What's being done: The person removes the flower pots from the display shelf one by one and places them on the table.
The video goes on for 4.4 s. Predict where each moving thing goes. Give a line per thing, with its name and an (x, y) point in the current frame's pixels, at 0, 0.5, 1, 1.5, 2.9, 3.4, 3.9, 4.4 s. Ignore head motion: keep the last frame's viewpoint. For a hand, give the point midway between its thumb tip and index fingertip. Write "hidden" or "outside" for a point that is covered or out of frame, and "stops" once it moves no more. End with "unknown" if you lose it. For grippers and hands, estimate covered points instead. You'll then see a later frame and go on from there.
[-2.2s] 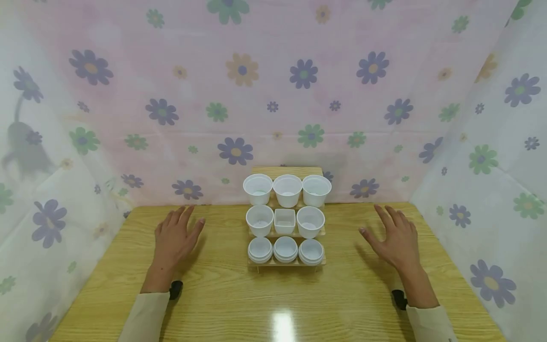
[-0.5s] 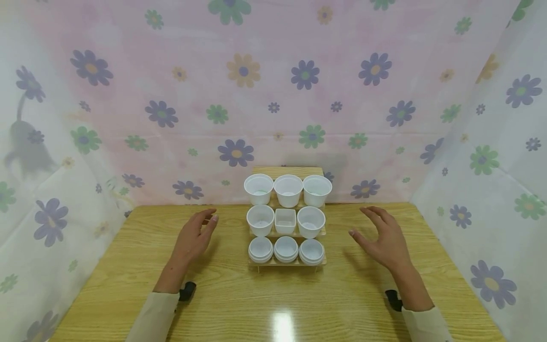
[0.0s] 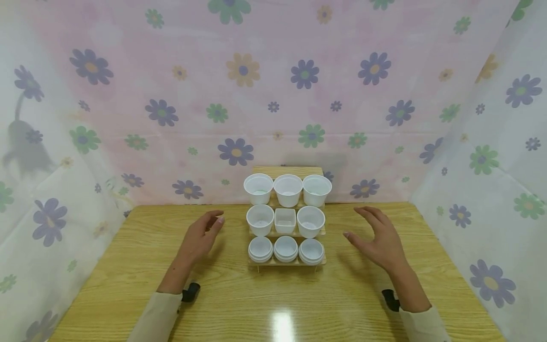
left hand: (218, 215) (225, 218) (233, 224) (238, 229) (246, 242) stops
right hand: (345, 221) (338, 223) (332, 227) (326, 234) (312, 250) (308, 254) (310, 260) (312, 261)

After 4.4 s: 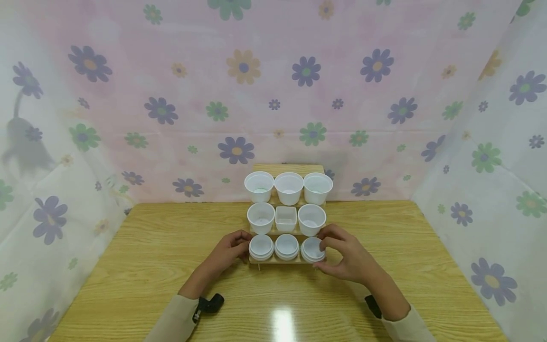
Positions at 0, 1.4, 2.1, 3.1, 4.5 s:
small round white pot: (313, 250) (308, 254) (291, 264) (265, 278) (260, 280)
right hand: (313, 259) (308, 263) (292, 275) (266, 287) (260, 291)

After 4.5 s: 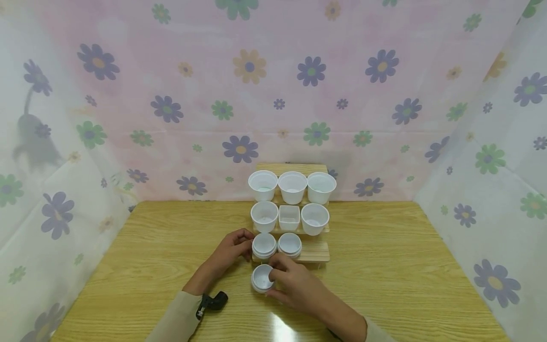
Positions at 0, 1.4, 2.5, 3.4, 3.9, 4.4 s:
right hand: (263, 289) (263, 280) (279, 261) (285, 254) (283, 252) (282, 247)

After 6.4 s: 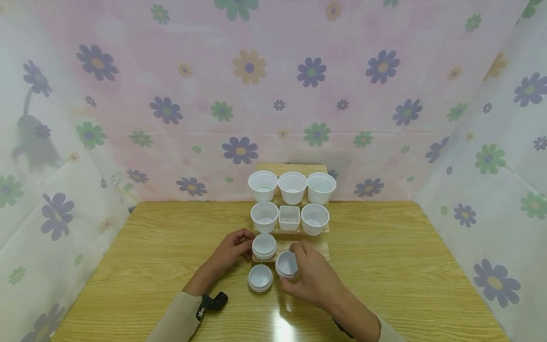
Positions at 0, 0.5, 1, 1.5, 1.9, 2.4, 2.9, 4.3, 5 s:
small round white pot: (287, 264) (286, 268) (285, 272) stops
right hand: (280, 266) (279, 268) (278, 272) stops

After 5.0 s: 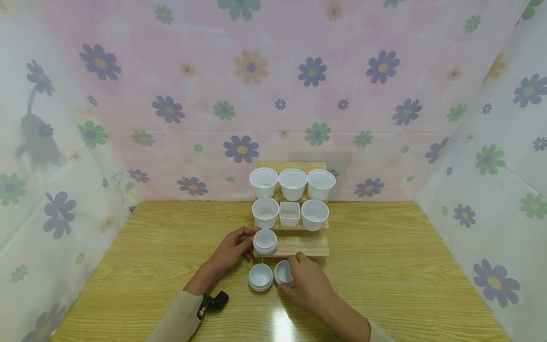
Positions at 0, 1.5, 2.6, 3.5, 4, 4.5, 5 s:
small round white pot: (265, 241) (265, 241) (265, 241) (265, 240) (265, 241) (270, 243) (275, 246)
right hand: (279, 275) (277, 266) (264, 249) (256, 242) (257, 243) (261, 244) (267, 249)

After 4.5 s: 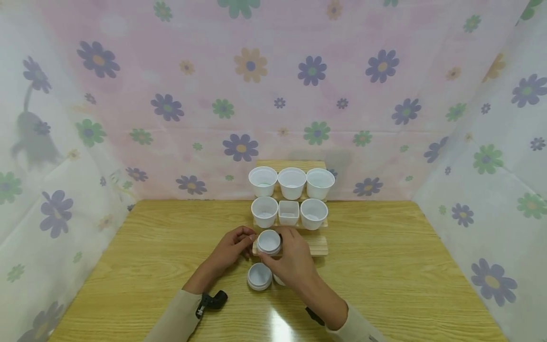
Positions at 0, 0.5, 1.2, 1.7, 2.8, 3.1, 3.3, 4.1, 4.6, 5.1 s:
small round white pot: (269, 242) (274, 246) (285, 249) (293, 251) (311, 262) (312, 266) (311, 267) stops
right hand: (260, 243) (267, 248) (278, 251) (284, 253) (303, 263) (305, 267) (304, 268) stops

